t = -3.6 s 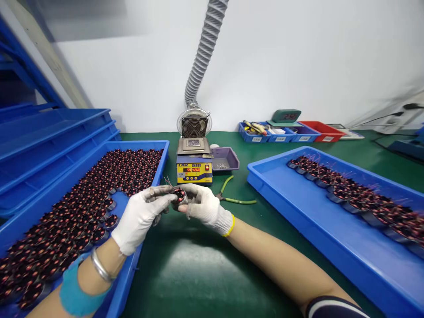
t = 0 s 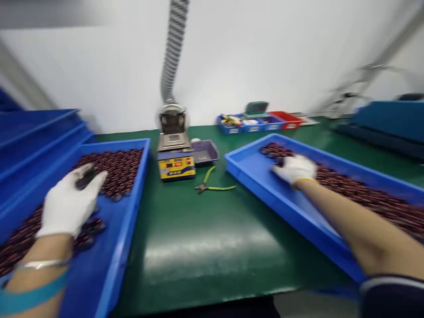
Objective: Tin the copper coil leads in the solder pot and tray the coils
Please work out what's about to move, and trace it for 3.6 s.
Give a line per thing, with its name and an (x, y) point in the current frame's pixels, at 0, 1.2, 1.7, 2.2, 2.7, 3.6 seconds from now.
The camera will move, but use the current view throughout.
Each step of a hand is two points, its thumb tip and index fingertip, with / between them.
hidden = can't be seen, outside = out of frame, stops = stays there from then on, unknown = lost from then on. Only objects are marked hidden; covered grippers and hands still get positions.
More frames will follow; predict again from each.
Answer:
black copper-wound coil with wire leads: hidden hidden (161, 195) (156, 202) (160, 202) (164, 124)
right hand: (269, 165)/(277, 165) (152, 222)/(151, 197) (154, 206)/(153, 186) (150, 216)/(155, 194) (154, 214)/(155, 193) (162, 123)/(171, 119)

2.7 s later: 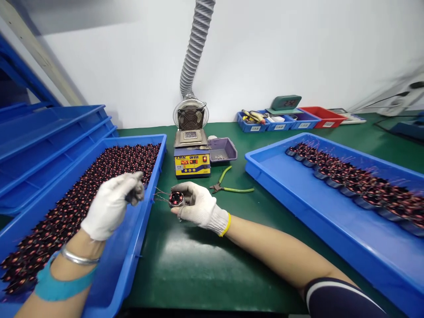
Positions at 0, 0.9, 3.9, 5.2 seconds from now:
black copper-wound coil with wire leads: (176, 199) (182, 119) hidden hidden
left hand: (144, 177)/(145, 184) (188, 219)/(188, 211) (104, 169)/(100, 167) (133, 210)/(126, 192)
right hand: (171, 211)/(172, 189) (181, 118)/(190, 114) (297, 157)/(314, 163) (178, 215)/(177, 193)

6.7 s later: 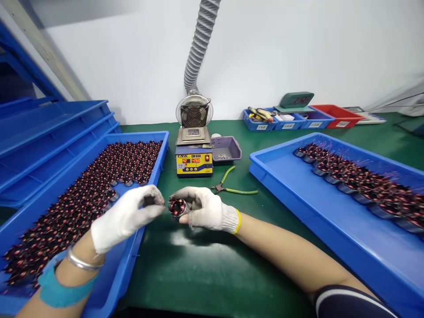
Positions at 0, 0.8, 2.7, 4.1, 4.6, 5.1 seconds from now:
black copper-wound coil with wire leads: (177, 208) (197, 112) hidden (204, 111) (241, 122) (308, 142)
left hand: (161, 195)/(158, 204) (189, 224)/(190, 216) (189, 217)/(189, 209) (190, 216)/(189, 208) (189, 215)/(189, 208) (182, 199)/(180, 192)
right hand: (180, 224)/(171, 198) (193, 106)/(198, 108) unknown

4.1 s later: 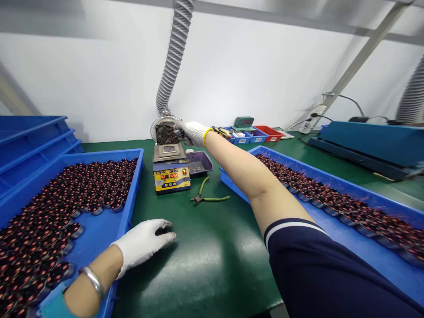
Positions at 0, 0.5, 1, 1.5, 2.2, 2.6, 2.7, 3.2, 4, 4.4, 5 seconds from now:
black copper-wound coil with wire leads: (179, 132) (211, 142) (256, 155) hidden hidden hidden hidden hidden hidden hidden hidden
black copper-wound coil with wire leads: hidden hidden hidden hidden hidden (132, 213) (140, 215) (161, 198) (165, 196) (160, 203) (161, 202)
left hand: (175, 232)/(172, 225) (174, 232)/(172, 225) (165, 216)/(162, 209) (83, 205)/(60, 199) (100, 226)/(94, 213) (130, 216)/(131, 203) (137, 221)/(141, 205) (131, 217)/(126, 183) (106, 197)/(103, 218) (142, 207)/(139, 215) (152, 205)/(147, 207)
right hand: (173, 121)/(177, 131) (209, 128)/(206, 139) (251, 160)/(253, 153) (248, 166)/(251, 157) (168, 225)/(159, 199) (147, 236)/(149, 196) (144, 230)/(145, 198) (160, 207)/(162, 189) (161, 210)/(162, 186) (157, 216)/(159, 194) (155, 212)/(162, 191)

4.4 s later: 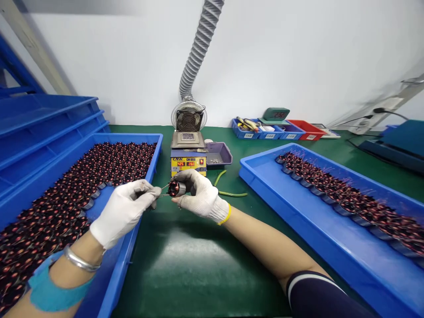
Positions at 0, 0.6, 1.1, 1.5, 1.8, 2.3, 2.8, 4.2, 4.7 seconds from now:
black copper-wound coil with wire leads: (176, 188) (177, 187) (203, 129) (192, 137) (184, 143) (182, 171) (192, 168) (197, 163) (189, 169)
left hand: (159, 189)/(156, 196) (168, 188)/(163, 189) (183, 207)/(179, 198) (169, 187)/(168, 179) (157, 179)/(153, 169) (164, 193)/(168, 188) (156, 188)/(155, 193) (167, 198)/(165, 197) (166, 191)/(167, 179)
right hand: (172, 200)/(176, 179) (171, 196)/(179, 176) (195, 131)/(196, 125) unknown

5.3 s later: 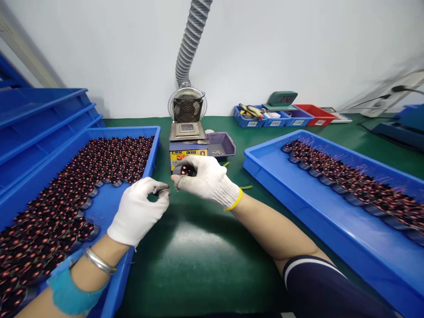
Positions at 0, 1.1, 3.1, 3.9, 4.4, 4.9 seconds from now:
black copper-wound coil with wire leads: (185, 172) (192, 160) (179, 106) (192, 180) (183, 191) (181, 195)
left hand: (164, 190)/(167, 189) (159, 197)/(162, 189) (173, 213)/(177, 200) (179, 201)/(173, 179) (165, 187)/(166, 188) (164, 189)/(163, 197)
right hand: (172, 176)/(175, 172) (182, 160)/(185, 160) (179, 114)/(183, 108) (187, 183)/(183, 165) (186, 202)/(177, 181) (183, 203)/(177, 183)

